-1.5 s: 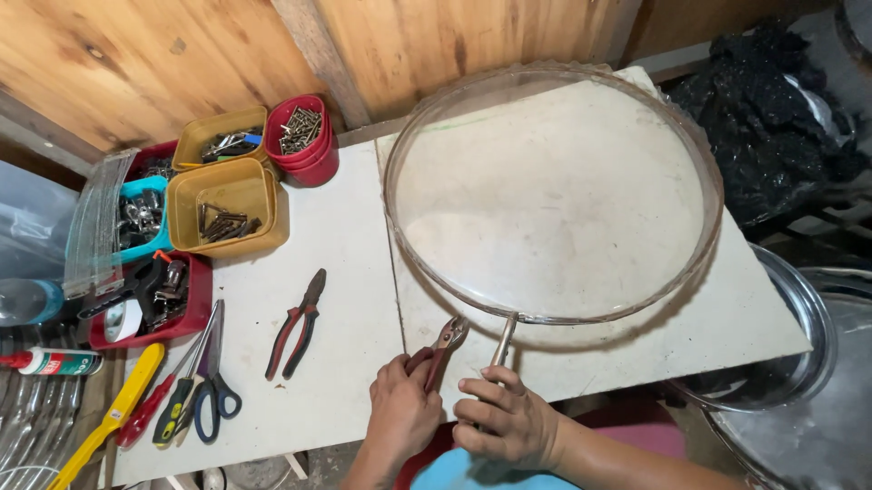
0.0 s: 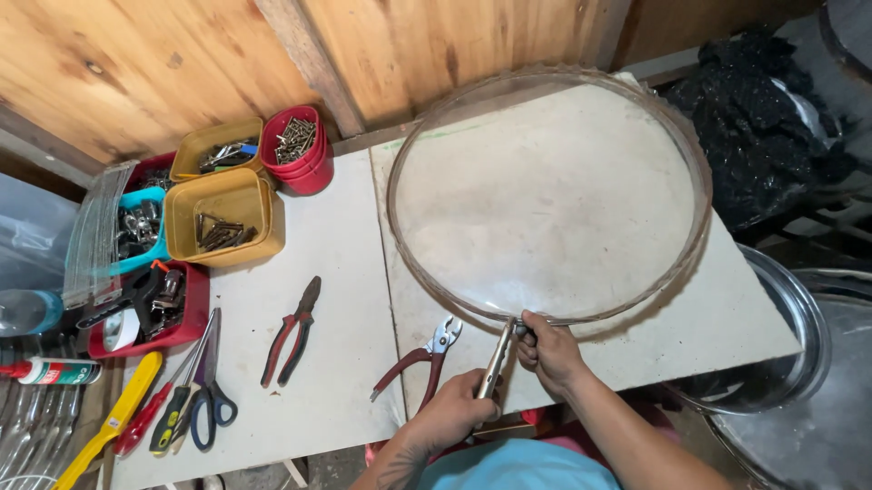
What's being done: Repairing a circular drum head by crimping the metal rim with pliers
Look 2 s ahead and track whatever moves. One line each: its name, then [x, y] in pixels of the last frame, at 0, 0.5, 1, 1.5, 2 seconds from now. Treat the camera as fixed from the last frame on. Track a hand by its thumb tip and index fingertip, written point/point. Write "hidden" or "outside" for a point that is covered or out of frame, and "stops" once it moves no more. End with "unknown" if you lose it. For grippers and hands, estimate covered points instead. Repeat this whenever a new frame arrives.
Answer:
left hand: [493, 411]/[497, 400] [488, 411]/[489, 405] [494, 403]/[485, 408] [497, 379]/[481, 396] [429, 361]/[441, 377]
right hand: [524, 312]/[531, 336] [525, 308]/[523, 328] [523, 321]/[522, 351] [476, 447]/[438, 427] [432, 438]/[443, 437]

